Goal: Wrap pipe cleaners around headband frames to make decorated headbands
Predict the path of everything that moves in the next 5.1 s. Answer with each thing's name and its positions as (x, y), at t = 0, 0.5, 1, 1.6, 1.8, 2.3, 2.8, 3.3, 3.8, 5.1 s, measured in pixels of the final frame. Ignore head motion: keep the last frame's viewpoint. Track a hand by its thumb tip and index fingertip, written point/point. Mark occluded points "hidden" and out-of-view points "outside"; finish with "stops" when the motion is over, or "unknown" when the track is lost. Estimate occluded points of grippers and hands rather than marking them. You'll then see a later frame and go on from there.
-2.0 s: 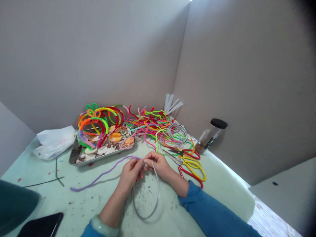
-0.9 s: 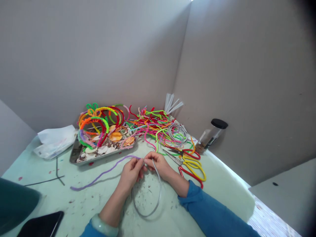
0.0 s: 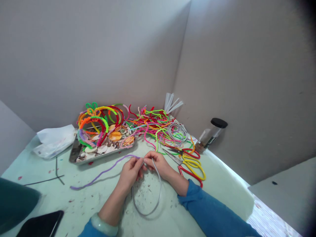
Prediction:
thin silver headband frame: (155, 209) (155, 211) (157, 209) (157, 209) (157, 209) (157, 210) (157, 217) (157, 219) (159, 202) (159, 201)
purple pipe cleaner: (109, 169) (109, 169) (109, 167) (110, 166) (110, 166) (111, 165) (114, 165) (116, 171) (112, 176) (146, 168)
left hand: (144, 158)/(144, 167) (144, 158)/(141, 166) (144, 157)/(143, 167) (143, 157)/(142, 166) (143, 157)/(142, 167) (144, 158)/(142, 166) (147, 160)/(146, 172) (146, 161)/(145, 172) (143, 157)/(143, 161) (143, 158)/(145, 155)
right hand: (143, 160)/(145, 162) (144, 161)/(145, 162) (144, 160)/(144, 161) (144, 160)/(144, 161) (144, 160)/(144, 160) (144, 161)/(144, 160) (148, 161)/(142, 160) (146, 163)/(144, 164) (146, 161)/(146, 163) (152, 151)/(150, 153)

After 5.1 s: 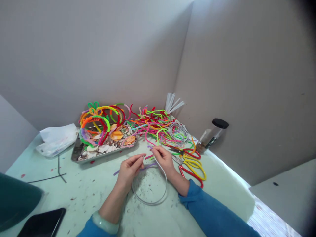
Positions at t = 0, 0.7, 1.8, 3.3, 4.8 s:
purple pipe cleaner: (147, 167) (158, 156) (148, 157) (146, 156) (160, 193)
right hand: (153, 151)/(151, 153) (161, 144)/(158, 145) (151, 157)/(151, 162) (148, 159)/(148, 155) (149, 159)/(144, 159)

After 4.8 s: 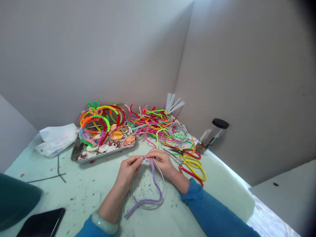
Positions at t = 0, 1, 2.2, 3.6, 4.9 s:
purple pipe cleaner: (160, 194) (166, 197) (149, 206) (150, 208) (150, 210)
left hand: (144, 157)/(145, 159) (147, 160)/(149, 160) (146, 159)/(147, 161) (147, 161)/(146, 167) (148, 161)/(144, 169)

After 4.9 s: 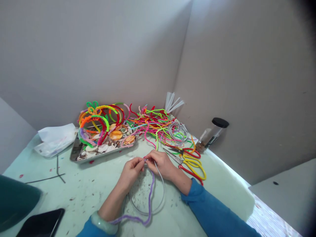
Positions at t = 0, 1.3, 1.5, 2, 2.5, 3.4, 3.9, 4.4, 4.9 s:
thin silver headband frame: (157, 209) (160, 216) (160, 213) (160, 214) (155, 216) (157, 211) (160, 207) (162, 205) (158, 208)
purple pipe cleaner: (150, 209) (148, 212) (148, 210) (149, 211) (147, 214) (149, 207) (147, 197) (159, 202) (167, 202)

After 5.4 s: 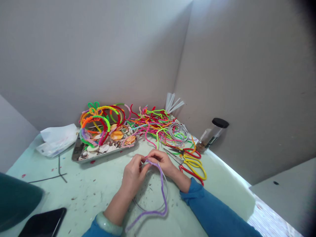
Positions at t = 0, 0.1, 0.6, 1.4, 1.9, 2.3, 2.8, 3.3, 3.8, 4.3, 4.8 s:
thin silver headband frame: (159, 209) (159, 209) (163, 204) (160, 205) (160, 206) (160, 205) (161, 202) (160, 203) (157, 211) (159, 209) (157, 208)
purple pipe cleaner: (165, 203) (164, 205) (169, 198) (172, 193) (172, 193) (172, 192) (174, 188) (176, 189) (150, 201) (134, 189) (130, 181)
left hand: (149, 163)/(146, 164) (147, 164)/(146, 164) (147, 163)/(149, 163) (147, 159)/(147, 162) (147, 159)/(148, 163) (146, 159)/(149, 162) (146, 158)/(148, 163) (145, 157)/(147, 160) (148, 160)/(150, 162) (149, 163)/(150, 164) (145, 157)/(144, 169)

